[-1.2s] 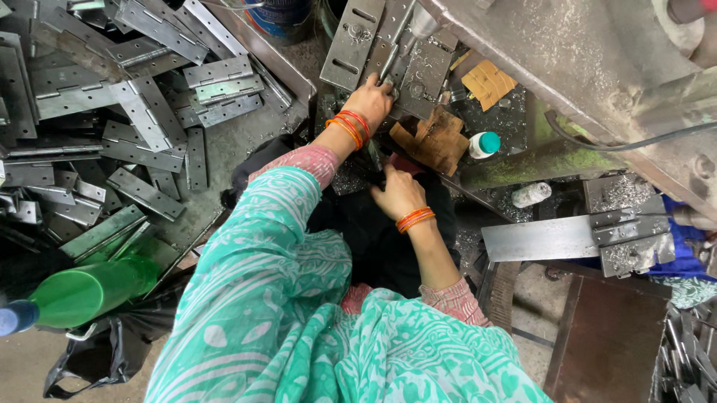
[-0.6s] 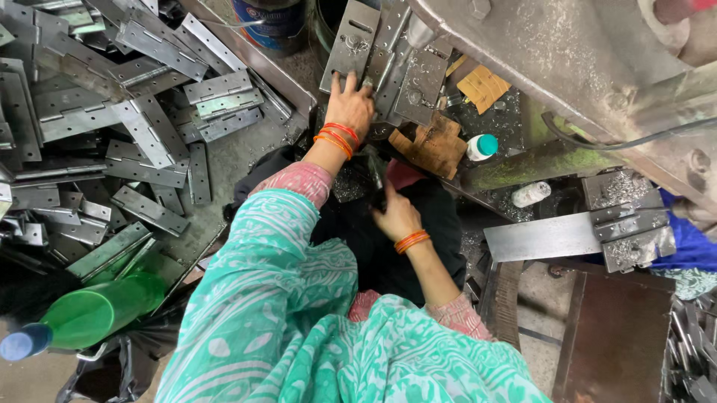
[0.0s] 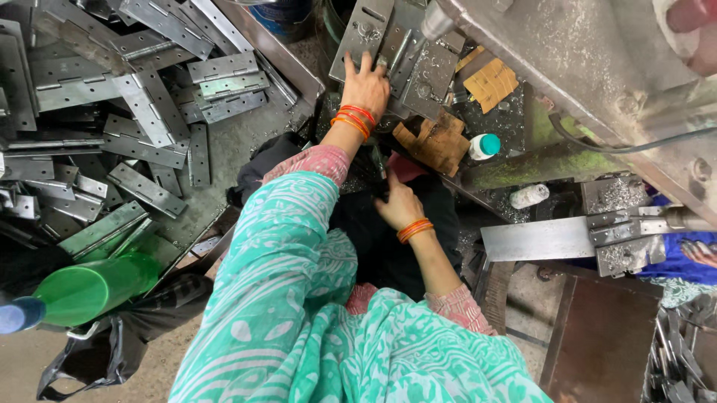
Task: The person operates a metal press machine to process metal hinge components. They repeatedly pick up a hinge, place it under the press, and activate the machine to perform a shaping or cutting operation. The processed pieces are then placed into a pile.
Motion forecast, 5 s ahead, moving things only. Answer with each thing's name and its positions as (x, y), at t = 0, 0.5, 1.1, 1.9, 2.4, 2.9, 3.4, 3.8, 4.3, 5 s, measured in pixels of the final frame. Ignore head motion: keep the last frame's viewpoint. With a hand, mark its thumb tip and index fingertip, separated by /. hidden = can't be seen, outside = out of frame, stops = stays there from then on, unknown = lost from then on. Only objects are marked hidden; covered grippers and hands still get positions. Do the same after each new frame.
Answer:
steel butt hinge: (399, 54) (400, 59) (401, 45) (412, 29) (398, 40) (391, 72) (402, 83) (406, 96) (389, 76) (397, 62)
dark metal machine lever handle: (381, 182) (371, 197) (370, 198) (369, 192) (379, 174) (383, 177) (399, 182) (399, 182) (399, 182) (382, 181)
left hand: (382, 87)/(379, 82) (383, 90)/(379, 83) (389, 81)/(385, 76) (395, 64)/(391, 57) (383, 86)/(381, 77) (380, 110)/(375, 102) (384, 76)/(380, 69) (367, 70)/(367, 45) (378, 118)/(376, 94) (382, 97)/(379, 89)
right hand: (377, 200)/(389, 164) (362, 216)/(379, 182) (363, 213)/(380, 179) (363, 213)/(381, 180) (376, 191)/(388, 164) (375, 189)/(387, 160) (422, 131)/(439, 111) (426, 123)/(431, 106) (387, 162)/(394, 142) (379, 198)/(385, 173)

